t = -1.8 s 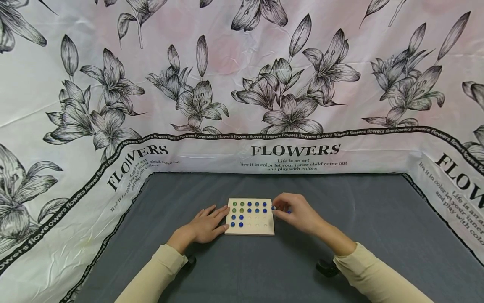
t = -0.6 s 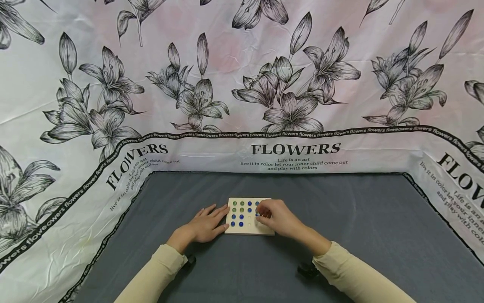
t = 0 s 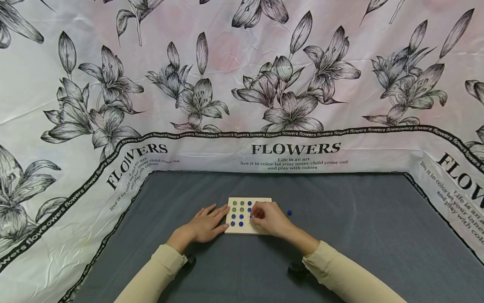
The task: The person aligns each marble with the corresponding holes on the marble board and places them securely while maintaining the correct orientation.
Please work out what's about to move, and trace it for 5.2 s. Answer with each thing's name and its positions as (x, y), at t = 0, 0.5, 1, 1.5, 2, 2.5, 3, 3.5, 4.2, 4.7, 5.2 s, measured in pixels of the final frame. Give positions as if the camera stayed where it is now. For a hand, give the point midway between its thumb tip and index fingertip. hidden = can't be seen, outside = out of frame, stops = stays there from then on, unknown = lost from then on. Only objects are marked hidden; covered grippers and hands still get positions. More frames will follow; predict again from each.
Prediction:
right hand: (254, 217) (253, 217) (253, 217) (253, 217) (260, 223) (275, 220) (287, 212) (292, 207) (291, 209) stops

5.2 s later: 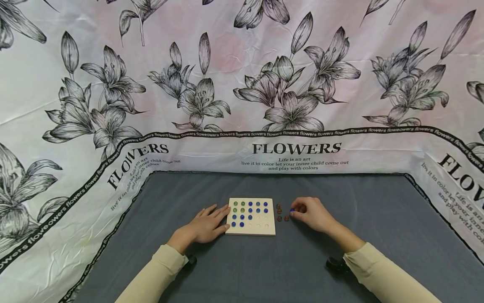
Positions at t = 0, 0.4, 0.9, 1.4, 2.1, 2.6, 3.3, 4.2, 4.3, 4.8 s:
blue marble: (292, 210) (293, 210) (292, 210) (287, 209) (278, 209) (268, 212) (257, 221) (252, 223) stops
right hand: (294, 210) (295, 210) (294, 211) (288, 211) (279, 210) (269, 212) (259, 222) (253, 224) stops

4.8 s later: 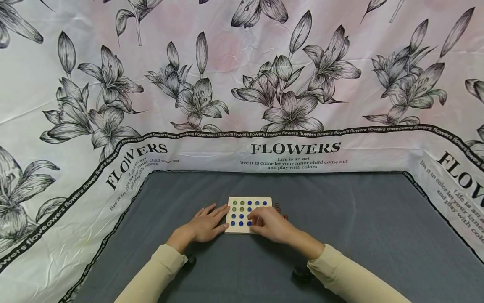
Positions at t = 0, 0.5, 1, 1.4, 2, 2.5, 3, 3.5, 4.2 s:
amber marble: (285, 219) (285, 219) (285, 219) (285, 219) (285, 219) (286, 217) (286, 215) (285, 213) (275, 215)
right hand: (253, 223) (266, 220) (279, 218) (285, 217) (287, 216) (287, 216) (288, 215) (286, 214) (276, 215)

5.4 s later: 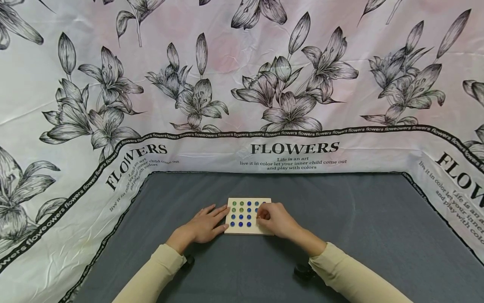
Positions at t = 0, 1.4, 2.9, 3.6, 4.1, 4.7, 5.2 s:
right hand: (261, 219) (274, 213) (279, 205) (286, 206) (284, 210) (279, 213) (274, 216)

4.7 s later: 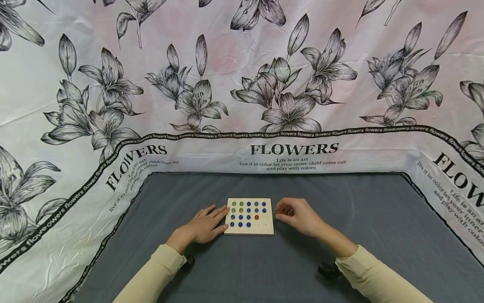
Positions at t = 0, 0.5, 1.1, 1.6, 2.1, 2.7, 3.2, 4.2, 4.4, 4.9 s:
amber marble: (278, 213) (272, 215) (264, 219) (259, 222) (258, 223) stops
right hand: (279, 214) (273, 216) (265, 220) (261, 223) (260, 224) (259, 226) (265, 223) (278, 209) stops

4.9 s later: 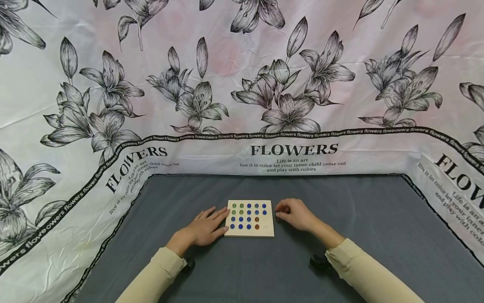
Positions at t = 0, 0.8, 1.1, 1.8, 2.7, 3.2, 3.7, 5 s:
amber marble: (278, 212) (281, 207) (282, 205) (279, 208) (267, 216) stops
right hand: (279, 212) (283, 208) (284, 207) (281, 210) (268, 216) (268, 218) (276, 211) (280, 216)

